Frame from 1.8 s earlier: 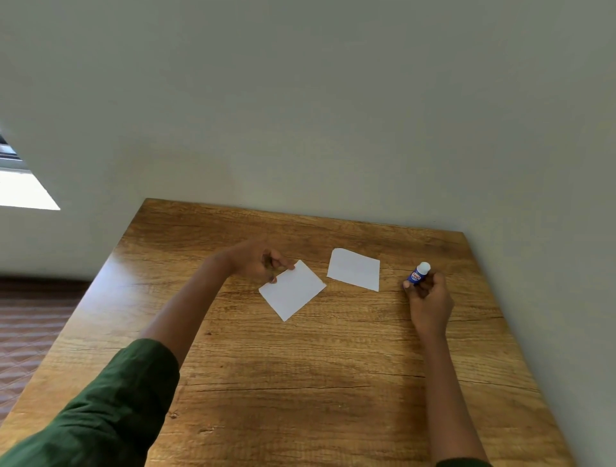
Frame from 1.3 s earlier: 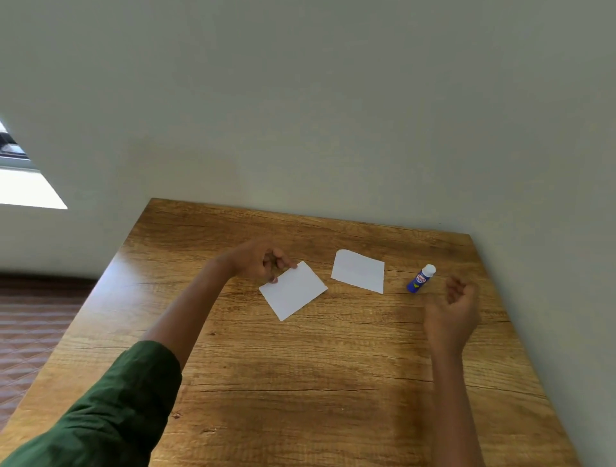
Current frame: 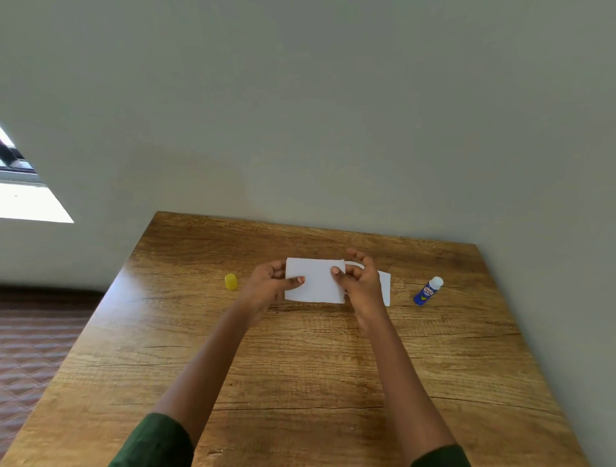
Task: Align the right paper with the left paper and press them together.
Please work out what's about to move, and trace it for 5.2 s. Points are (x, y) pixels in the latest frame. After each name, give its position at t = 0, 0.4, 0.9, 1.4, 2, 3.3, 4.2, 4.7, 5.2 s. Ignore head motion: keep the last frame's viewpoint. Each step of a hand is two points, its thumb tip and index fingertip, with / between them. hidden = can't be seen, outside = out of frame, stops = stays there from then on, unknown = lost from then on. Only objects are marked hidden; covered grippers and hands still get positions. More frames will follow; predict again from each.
blank white paper: (315, 280) (306, 283) (305, 284) (305, 285) (305, 286) (302, 294) (307, 266) hidden hidden
white paper printed with 2944 on one side: (371, 283) (360, 280) (362, 284) (362, 272) (331, 274) (335, 288) (327, 283) (337, 279) (338, 274)
left hand: (303, 281)/(302, 266) (296, 281)/(295, 270) (296, 281)/(294, 271) (296, 283)/(292, 271) (296, 281)/(284, 258) (302, 283)/(294, 261) (304, 260)/(312, 249) (308, 262)/(313, 250) (309, 264)/(314, 248)
right hand: (332, 268)/(346, 254) (348, 281)/(364, 261) (345, 292)/(363, 265) (354, 268)/(362, 258) (345, 274)/(338, 272) (332, 273)/(336, 261) (334, 266)/(337, 263) (332, 257)/(344, 244) (335, 251)/(356, 232)

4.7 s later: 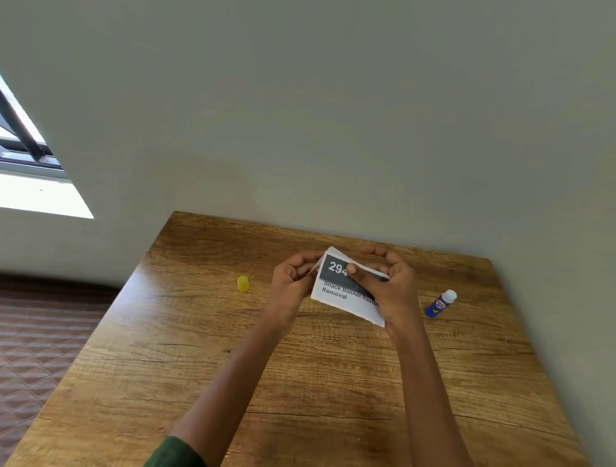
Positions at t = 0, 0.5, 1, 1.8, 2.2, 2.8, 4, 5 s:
left hand: (321, 269)/(327, 257) (322, 271)/(329, 255) (323, 273)/(329, 257) (323, 277)/(328, 258) (322, 277)/(327, 257) (325, 258)/(331, 252) stops
right hand: (347, 265)/(359, 253) (349, 259)/(371, 241) (348, 258)/(371, 239) (346, 256)/(366, 242) (345, 258)/(364, 239) (339, 263)/(355, 232) (373, 264)/(385, 241) (373, 264)/(379, 257)

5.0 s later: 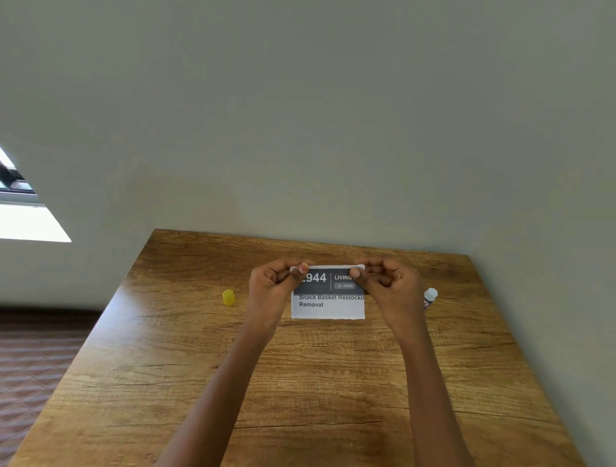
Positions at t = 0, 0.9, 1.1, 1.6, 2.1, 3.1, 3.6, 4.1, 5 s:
white paper printed with 2944 on one side: (328, 292) (329, 306) (328, 304) (321, 300) (310, 309) (329, 279) (337, 274) (334, 270) (335, 265)
left hand: (305, 265)/(312, 262) (318, 287)/(317, 285) (318, 284)/(317, 284) (312, 278)/(311, 278) (333, 277)/(328, 282) (297, 270)/(299, 276) (302, 273)/(307, 276) (310, 289)/(308, 281) (307, 284)/(308, 278)
right hand: (353, 269)/(358, 261) (349, 272)/(349, 272) (352, 270)/(349, 268) (344, 290)/(342, 290) (330, 305)/(331, 301) (355, 288)/(352, 285) (352, 287)/(356, 279) (352, 285)/(358, 276) (349, 281)/(369, 263)

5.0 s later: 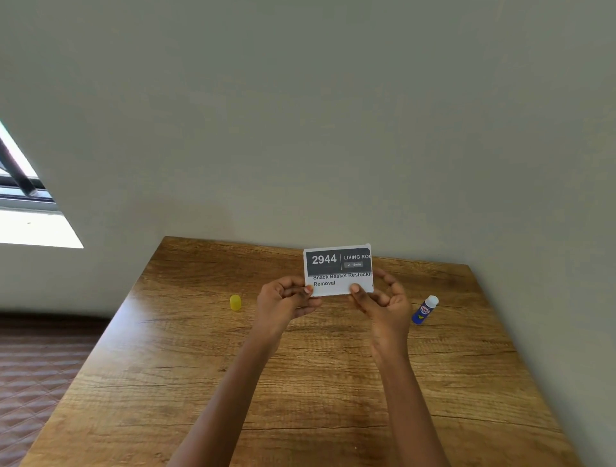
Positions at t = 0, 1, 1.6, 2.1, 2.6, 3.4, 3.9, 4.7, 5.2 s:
white paper printed with 2944 on one side: (339, 271) (335, 293) (329, 305) (330, 315) (324, 319) stops
left hand: (312, 289)/(314, 284) (318, 315)/(324, 306) (306, 293)/(308, 294) (302, 316)/(299, 310) (299, 320)/(296, 315) (301, 324)/(303, 303) (299, 325)/(300, 301) (302, 335)/(299, 296) (301, 335)/(299, 295)
right hand: (353, 286)/(372, 270) (362, 268)/(361, 266) (344, 296)/(347, 290) (346, 311)/(353, 307) (346, 324)/(351, 315) (342, 322)/(343, 314) (346, 325)/(344, 311) (349, 327)/(345, 299) (348, 329)/(346, 298)

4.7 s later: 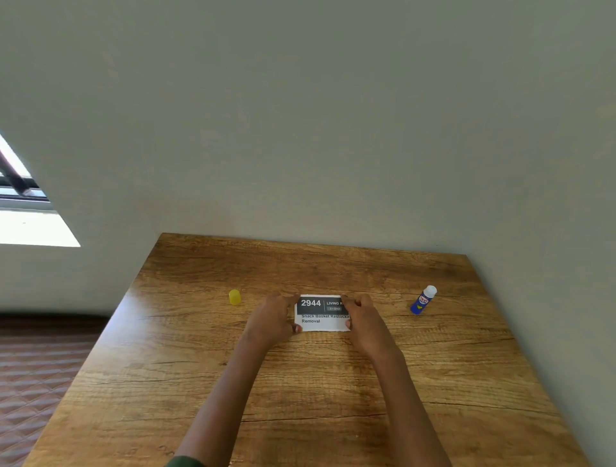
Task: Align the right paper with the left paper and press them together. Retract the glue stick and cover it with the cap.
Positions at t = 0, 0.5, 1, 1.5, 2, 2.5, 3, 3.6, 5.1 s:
blue glue stick: (424, 299) (424, 299) (424, 299) (424, 299) (424, 299) (424, 299) (424, 299) (424, 299) (311, 276)
left hand: (301, 328)/(298, 289) (301, 327)/(298, 288) (293, 327)/(297, 294) (284, 312)/(296, 298) (299, 326)/(296, 295) (299, 326)/(298, 293) (299, 325)/(296, 292) (299, 323)/(298, 292) (318, 278)/(321, 266)
right hand: (349, 319)/(344, 291) (348, 321)/(345, 290) (323, 315)/(299, 294) (321, 336)/(289, 315) (333, 349)/(315, 315) (348, 328)/(338, 295) (339, 307)/(345, 285) (376, 315)/(378, 317) (307, 293)/(305, 295)

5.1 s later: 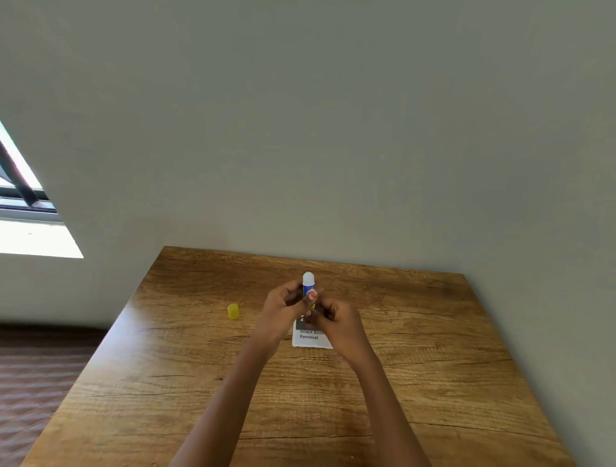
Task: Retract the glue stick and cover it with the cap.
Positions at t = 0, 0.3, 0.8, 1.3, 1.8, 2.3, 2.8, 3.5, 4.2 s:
blue glue stick: (309, 292) (308, 295) (311, 295) (317, 296) (323, 294) (323, 295) (329, 297) (323, 292) (322, 295)
left hand: (316, 294)/(319, 282) (312, 294)/(317, 285) (314, 294)/(318, 283) (320, 295)/(324, 284) (327, 293)/(330, 280) (328, 294)/(331, 282) (333, 294)/(336, 282) (328, 292)/(331, 278) (327, 297)/(329, 282)
right hand: (305, 309)/(303, 310) (306, 313)/(299, 311) (299, 316)/(305, 307) (314, 316)/(307, 315) (317, 313)/(311, 307) (312, 315)/(314, 303) (308, 319)/(321, 305) (310, 318)/(319, 306) (315, 314)/(309, 307)

